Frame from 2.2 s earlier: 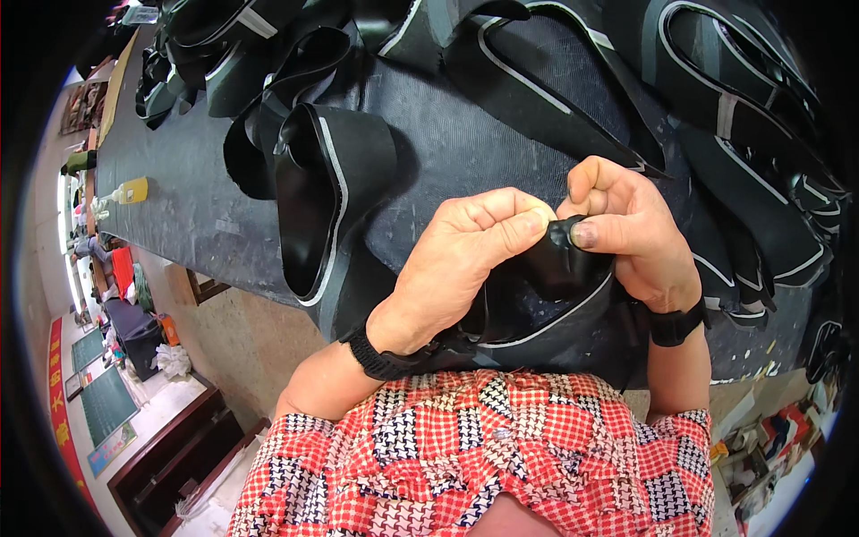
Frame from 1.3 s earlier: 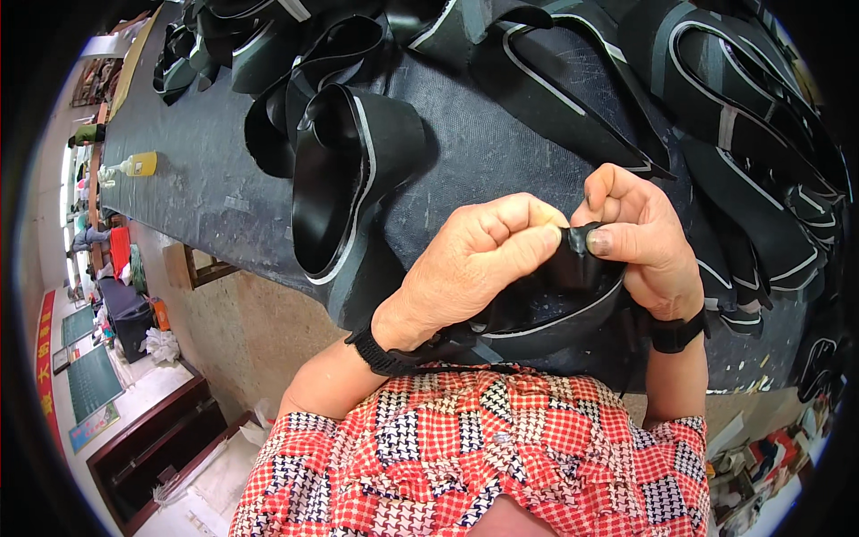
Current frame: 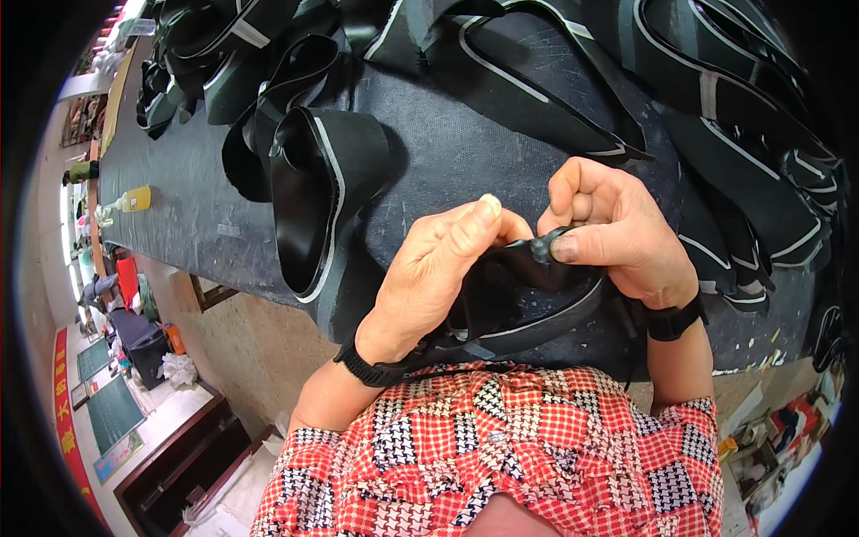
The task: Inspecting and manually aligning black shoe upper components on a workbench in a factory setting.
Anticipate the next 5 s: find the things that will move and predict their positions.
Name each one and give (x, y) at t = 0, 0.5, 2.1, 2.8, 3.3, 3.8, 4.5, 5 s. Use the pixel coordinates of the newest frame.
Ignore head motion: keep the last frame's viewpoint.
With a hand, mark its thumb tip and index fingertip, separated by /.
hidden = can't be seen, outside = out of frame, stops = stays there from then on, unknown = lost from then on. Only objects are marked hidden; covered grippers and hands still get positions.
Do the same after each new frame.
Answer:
black shoe upper with grey trim: (526, 298) (546, 343) outside outside outside hidden hidden hidden
black shoe upper with grey trim: (530, 83) (530, 83) (530, 83) (592, 176) (560, 279) (562, 279) (539, 282) (550, 299)
left hand: (492, 205)/(525, 242) (537, 283)/(543, 286) outside (650, 315)/(682, 233) (548, 251)/(602, 235) (564, 236)/(573, 235) (549, 209)/(552, 203) (552, 248)/(558, 229)
right hand: (560, 245)/(557, 212) (579, 295)/(580, 261) (641, 177)/(650, 129) (653, 294)/(729, 243) (623, 292)/(630, 265) (607, 253)/(594, 227) (587, 235)/(593, 215) (586, 251)/(587, 238)

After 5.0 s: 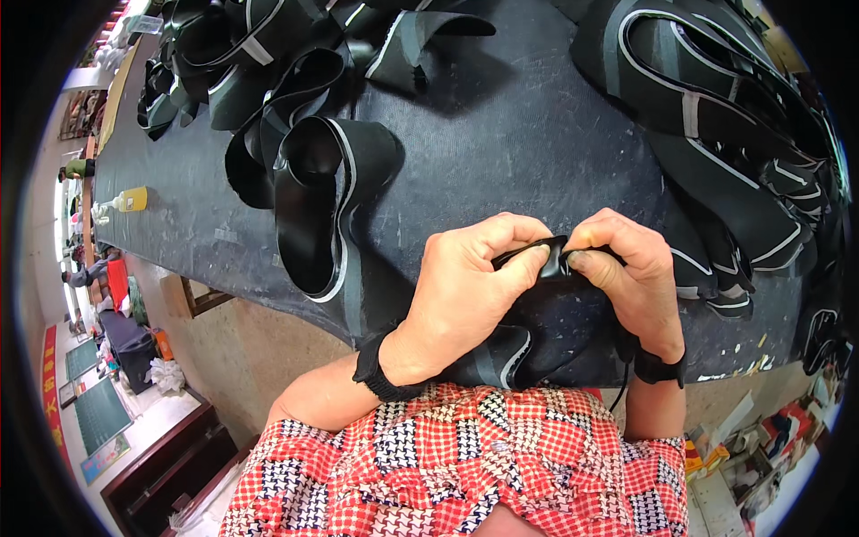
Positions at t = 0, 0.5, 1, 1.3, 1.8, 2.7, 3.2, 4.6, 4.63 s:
black shoe upper with grey trim: (537, 306) (540, 314) (534, 322) (527, 326) (532, 325) (534, 316) (534, 324) (546, 297) (545, 299)
left hand: (538, 256)/(544, 238) (545, 276)/(549, 252) (539, 282)/(545, 261) (533, 286)/(540, 264) (512, 272)/(520, 257) (535, 269)/(534, 245) (553, 280)/(554, 275) (508, 241)/(533, 249) (505, 241)/(531, 248)
right hand: (570, 258)/(571, 246) (575, 270)/(574, 256) (572, 276)/(573, 266) (570, 280)/(572, 270) (560, 275)/(588, 263) (567, 257)/(587, 256) (586, 283)/(583, 241) (587, 237)/(579, 196) (587, 236)/(579, 195)

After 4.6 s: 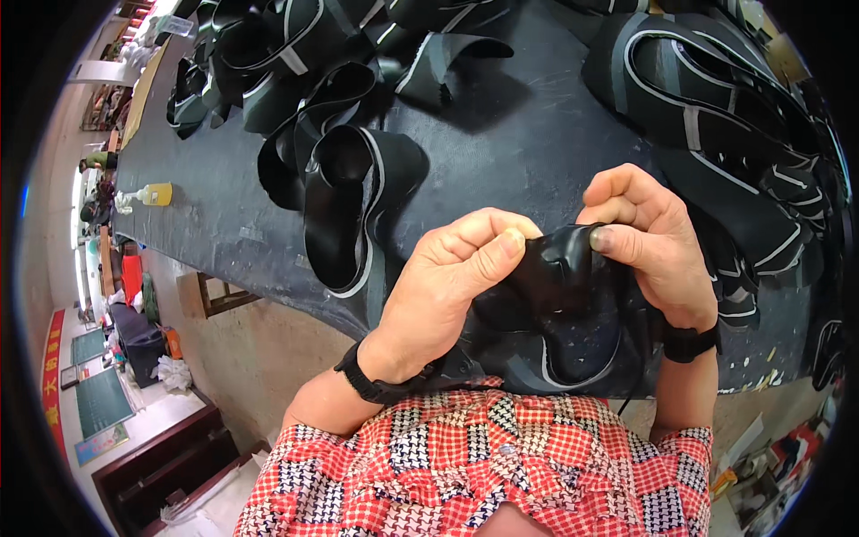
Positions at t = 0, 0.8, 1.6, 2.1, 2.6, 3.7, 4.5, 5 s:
black shoe upper with grey trim: (557, 302) (544, 332) (527, 311) (496, 47) outside stops
left hand: (519, 234)/(543, 244) (437, 245)/(528, 305) (468, 262)/(482, 266) outside (287, 73)/(289, 76) unknown
right hand: (594, 235)/(587, 198) (563, 269)/(549, 240) (519, 226)/(515, 196) (801, 179)/(803, 137) (553, 207)/(550, 199) unknown

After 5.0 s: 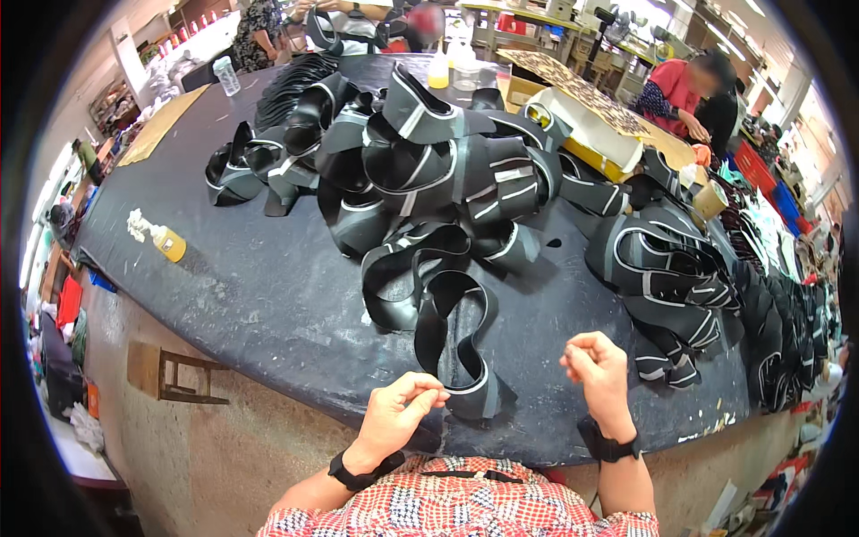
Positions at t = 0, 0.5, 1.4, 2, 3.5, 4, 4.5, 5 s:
black shoe upper with grey trim: (507, 246) (504, 251) (580, 359) (588, 367) (561, 190) (513, 249) stops
black shoe upper with grey trim: (456, 342) (456, 342) (456, 342) (456, 342) (456, 342) (465, 348) (482, 384) (497, 432)
left hand: (432, 391)/(438, 386) (468, 386)/(473, 379) (513, 381)/(513, 365) (539, 365)/(534, 341) (428, 254)/(438, 248) (447, 381)/(459, 374) (468, 377)/(463, 362) (487, 416)/(498, 391)
right hand: (574, 347)/(571, 345) (531, 247)/(529, 257) (603, 367)/(607, 340) (604, 421)/(606, 388) (623, 241)/(628, 229) (492, 409)/(492, 372) (475, 462)/(473, 441) (542, 404)/(523, 387)

